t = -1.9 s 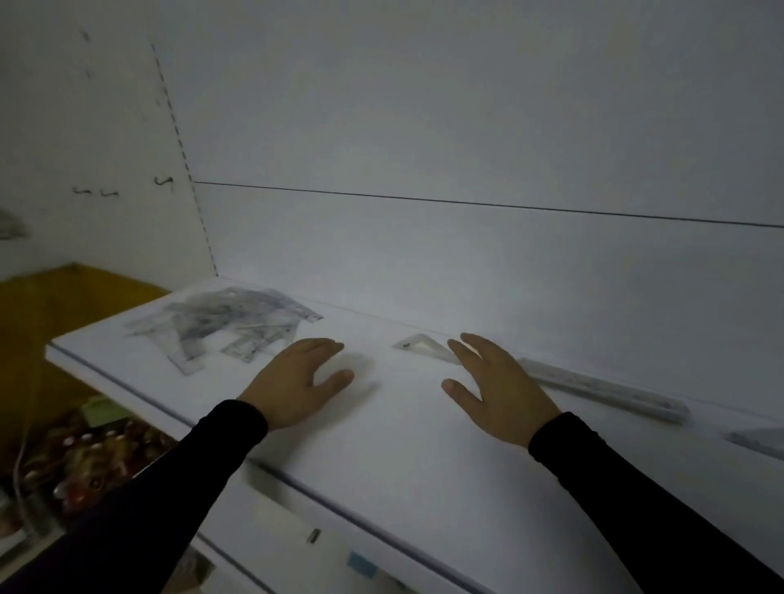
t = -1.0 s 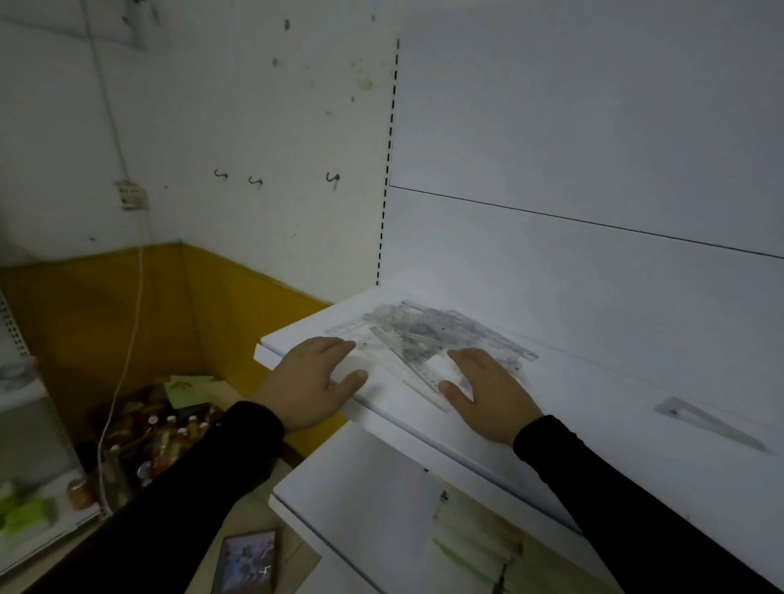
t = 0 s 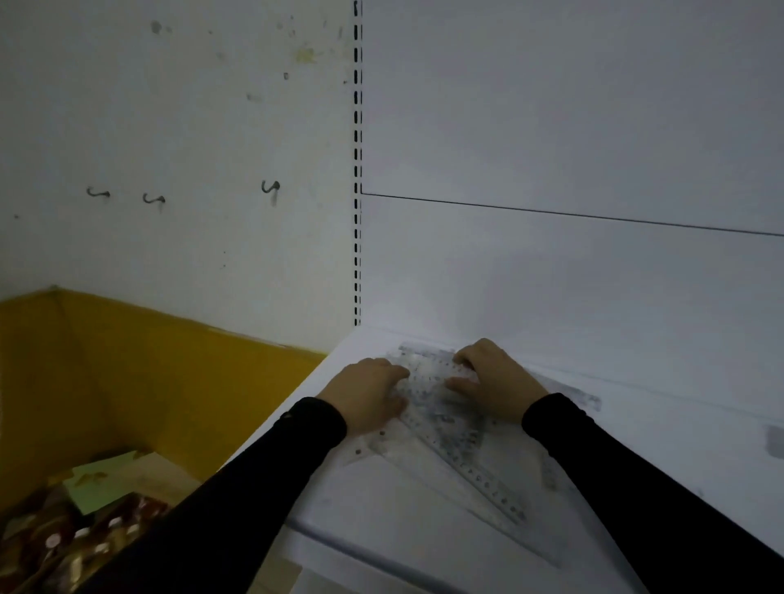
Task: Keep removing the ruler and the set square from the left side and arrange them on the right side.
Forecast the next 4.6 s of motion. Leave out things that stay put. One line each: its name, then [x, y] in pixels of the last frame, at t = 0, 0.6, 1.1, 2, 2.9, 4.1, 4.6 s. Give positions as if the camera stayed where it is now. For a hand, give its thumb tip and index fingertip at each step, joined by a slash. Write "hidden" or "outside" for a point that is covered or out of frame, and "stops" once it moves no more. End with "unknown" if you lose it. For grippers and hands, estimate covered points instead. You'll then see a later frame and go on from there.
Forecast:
clear straight ruler: hidden [410, 387] [381, 359] [592, 386] outside outside outside
clear set square with dark markings: [443, 370] [476, 368] [487, 357] [769, 485] outside outside outside
left hand: [407, 394]/[406, 370] [399, 395]/[397, 371] [359, 353]/[364, 329] [534, 387]/[536, 358] [712, 410]/[698, 382] outside outside
right hand: [445, 375]/[456, 364] [485, 378]/[501, 361] [496, 372]/[514, 349] outside outside outside outside

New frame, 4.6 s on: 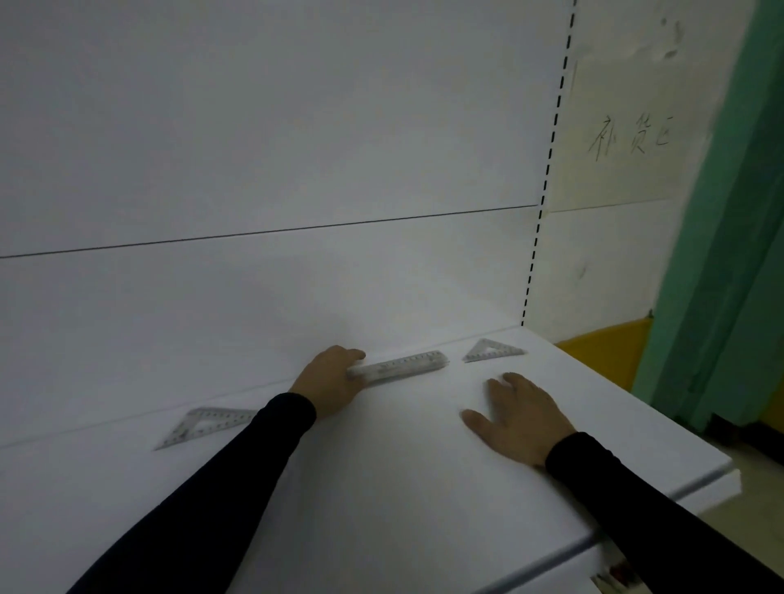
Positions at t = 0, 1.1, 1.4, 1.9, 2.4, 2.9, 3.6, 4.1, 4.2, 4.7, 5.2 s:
clear straight ruler: [397, 365] [350, 380] stops
clear straight ruler: hidden hidden hidden hidden outside outside [132, 411] [160, 444] [171, 453] [282, 450] [451, 433]
small clear set square: hidden hidden hidden hidden hidden hidden hidden outside outside outside [232, 552]
left hand: [363, 373]/[361, 355] outside unknown
right hand: [462, 408]/[488, 380] outside outside outside outside outside outside outside outside outside/[151, 531] [439, 520]/[453, 470]

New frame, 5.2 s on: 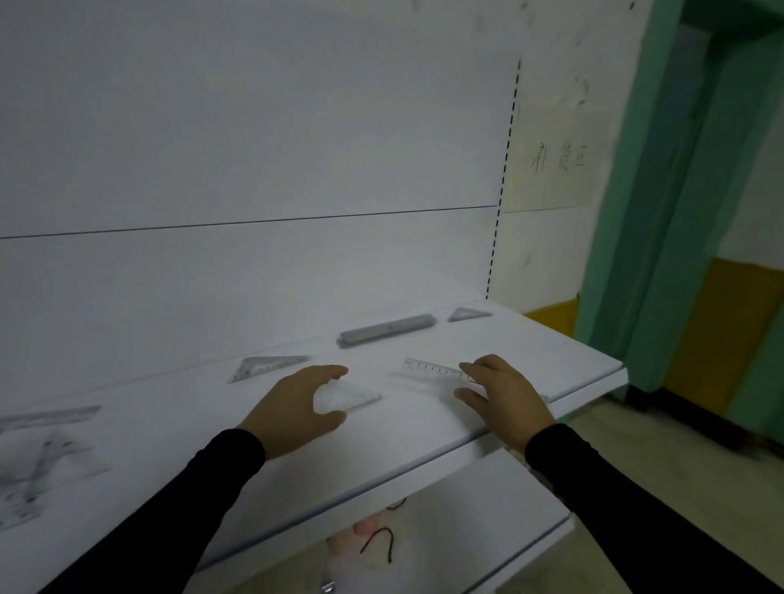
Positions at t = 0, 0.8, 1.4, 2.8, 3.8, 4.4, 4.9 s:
clear straight ruler: [443, 371] [371, 330] [383, 329] stops
small clear set square: [344, 396] [326, 349] [438, 308] [465, 313] stops
left hand: [347, 410]/[347, 364] [332, 356]/[322, 321] [446, 314]/[435, 291] [456, 306]/[417, 304] outside outside outside
right hand: [457, 387]/[460, 364] [382, 327]/[377, 317] [494, 315]/[493, 301] [494, 312]/[474, 294] [105, 521]/[89, 451] outside [9, 425]/[19, 432]

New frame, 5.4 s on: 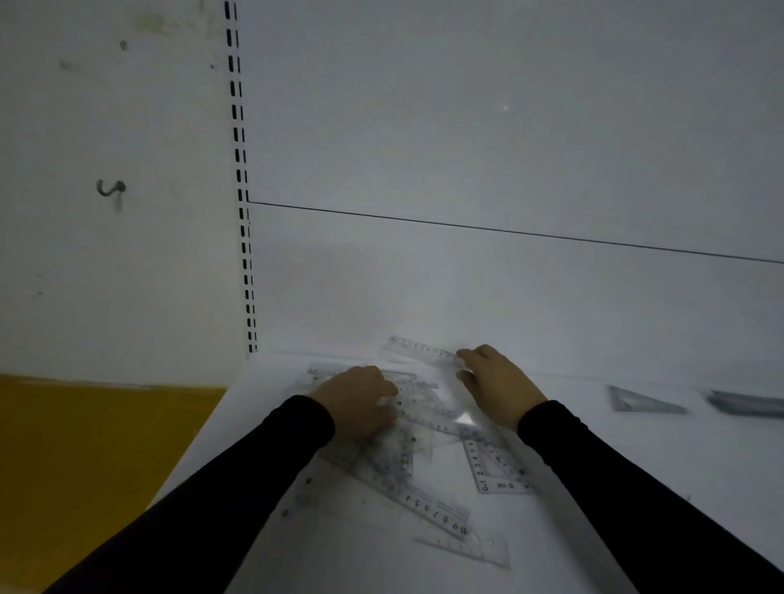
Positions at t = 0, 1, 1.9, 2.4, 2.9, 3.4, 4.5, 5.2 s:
clear straight ruler: [428, 352] [448, 345] [607, 405] outside outside [739, 399] stops
small clear set square: hidden [411, 390] [525, 435] outside outside outside outside outside
left hand: [399, 402]/[376, 413] [401, 390]/[396, 381] [515, 439]/[508, 383] outside/[774, 457] outside/[770, 409] [777, 422]/[731, 383] outside outside
right hand: [460, 368]/[458, 351] [481, 369]/[480, 349] [665, 459]/[665, 432] outside outside outside outside outside

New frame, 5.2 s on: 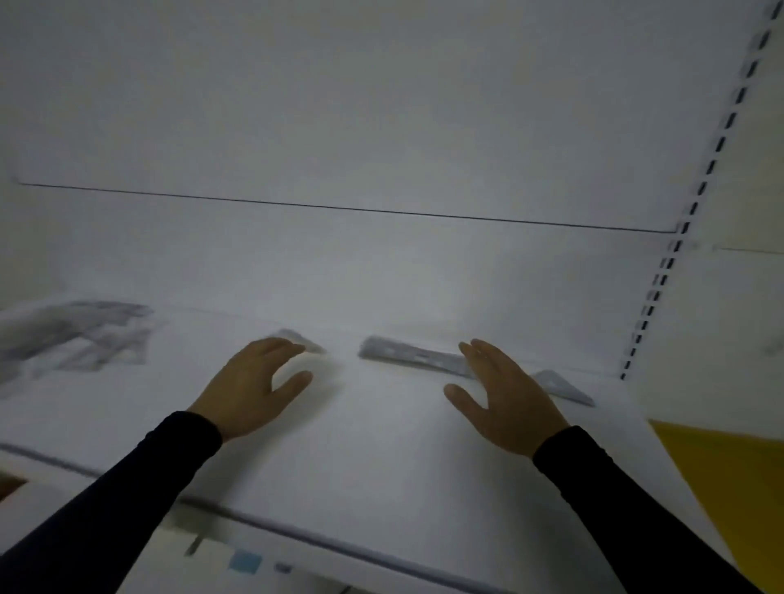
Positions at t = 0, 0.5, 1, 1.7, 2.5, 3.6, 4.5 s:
clear straight ruler: hidden hidden hidden hidden [65, 303] [121, 311] [208, 343]
left hand: [311, 375]/[306, 350] outside outside outside/[6, 313] [4, 328]/[27, 324] outside/[23, 311] outside/[25, 298]
right hand: [451, 385]/[461, 344] [131, 399]/[168, 346] outside/[30, 337] [63, 320]/[87, 329] [60, 327]/[84, 325] [66, 313]/[95, 303] [93, 349]/[113, 332]

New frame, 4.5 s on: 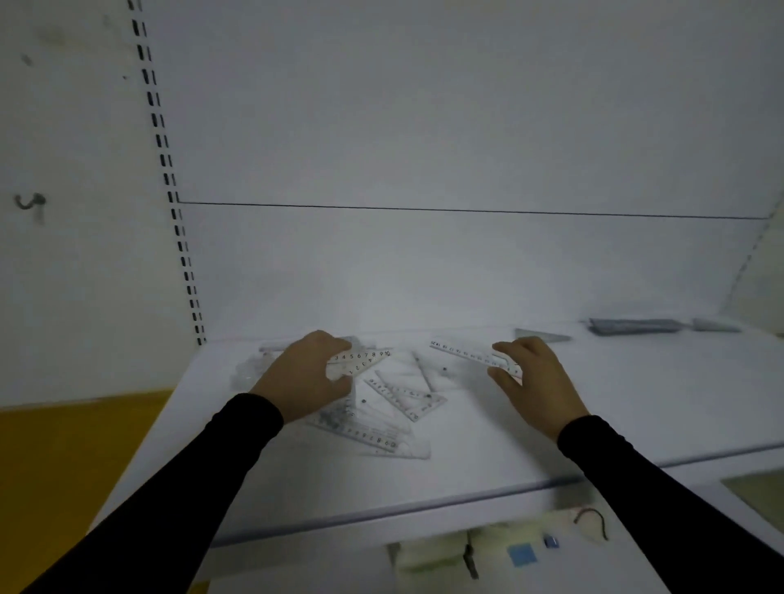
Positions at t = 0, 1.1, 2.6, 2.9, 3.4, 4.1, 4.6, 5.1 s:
clear straight ruler: [473, 355] [599, 360] [544, 335] [559, 331] [559, 331] hidden hidden hidden
clear set square with dark markings: [355, 361] [547, 330] [534, 336] stops
left hand: [352, 373]/[350, 340] [550, 332]/[543, 309] [651, 365]/[584, 351] [615, 359]/[571, 339] [556, 421]/[478, 402] [338, 459]/[262, 430] [280, 382]/[256, 361] [290, 368]/[285, 365]
right hand: [493, 372]/[495, 351] [670, 358]/[663, 340] [670, 331]/[648, 320] [660, 345]/[615, 325] [571, 386]/[537, 350] [372, 384]/[357, 358] [330, 358]/[337, 362] [331, 361]/[336, 361]

